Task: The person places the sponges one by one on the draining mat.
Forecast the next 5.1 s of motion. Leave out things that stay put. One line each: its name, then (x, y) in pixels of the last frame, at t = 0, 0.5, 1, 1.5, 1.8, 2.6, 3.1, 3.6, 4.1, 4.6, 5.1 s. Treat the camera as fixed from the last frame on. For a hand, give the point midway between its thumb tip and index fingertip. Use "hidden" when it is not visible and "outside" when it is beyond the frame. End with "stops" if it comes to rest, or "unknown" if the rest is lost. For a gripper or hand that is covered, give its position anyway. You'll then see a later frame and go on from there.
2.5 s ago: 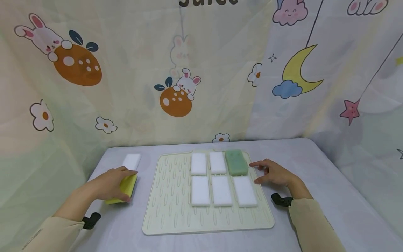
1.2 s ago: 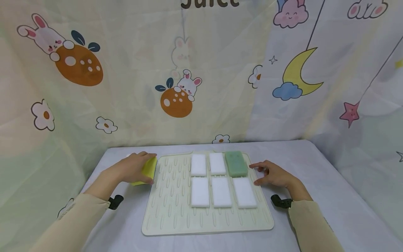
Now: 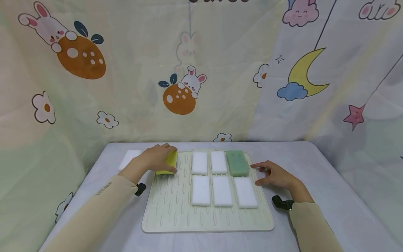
yellow sponge: (168, 162) (178, 162) stops
left hand: (177, 162) (187, 162) (189, 162) (188, 163) (188, 163) (188, 162) (187, 161) (171, 157) (148, 156) (138, 160) (137, 161)

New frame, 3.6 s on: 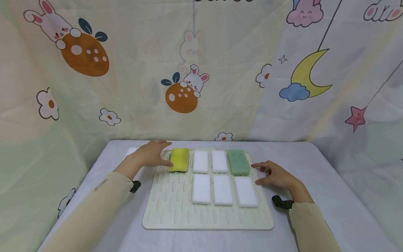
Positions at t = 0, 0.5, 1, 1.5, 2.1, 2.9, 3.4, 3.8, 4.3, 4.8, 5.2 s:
white sponge: (130, 153) (130, 153) (130, 153) (135, 156) (135, 155) (136, 156) (135, 156) (134, 158) (136, 161) (141, 164) (146, 168)
left hand: (173, 155) (150, 153) (140, 157) (139, 159) (139, 160) (140, 159) (139, 159) (138, 160) (142, 162) (147, 166) (153, 170)

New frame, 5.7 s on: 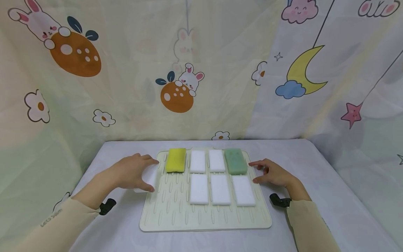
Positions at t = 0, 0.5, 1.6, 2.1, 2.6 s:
white sponge: (148, 177) (156, 183) (174, 190) stops
left hand: (156, 178) (164, 184) (182, 192) stops

